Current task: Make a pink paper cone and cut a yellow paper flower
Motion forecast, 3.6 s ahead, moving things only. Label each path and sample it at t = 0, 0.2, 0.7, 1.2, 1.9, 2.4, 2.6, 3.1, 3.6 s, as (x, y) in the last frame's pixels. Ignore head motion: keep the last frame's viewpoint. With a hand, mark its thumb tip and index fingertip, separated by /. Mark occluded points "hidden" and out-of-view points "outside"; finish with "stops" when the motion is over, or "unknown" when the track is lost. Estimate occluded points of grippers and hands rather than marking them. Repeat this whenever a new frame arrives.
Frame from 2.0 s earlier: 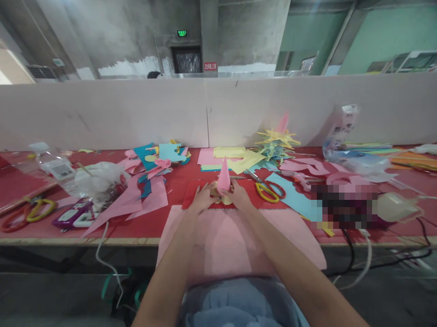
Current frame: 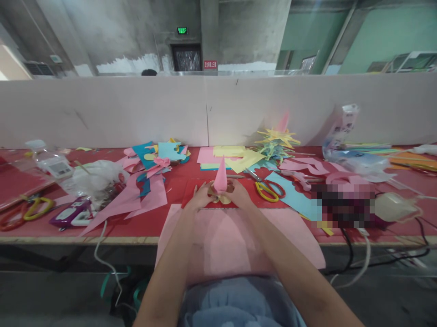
left hand: (216, 199)/(217, 183) (216, 198)/(216, 183) (216, 198)/(215, 183) (209, 187)/(212, 176) (212, 192)/(214, 180) (214, 192)/(215, 180) (213, 192)/(214, 181) (205, 191)/(211, 180) (205, 190)/(210, 181)
right hand: (220, 192)/(225, 181) (222, 192)/(225, 184) (223, 190)/(225, 181) (228, 191)/(227, 178) (235, 192)/(229, 182) (232, 191)/(227, 181) stops

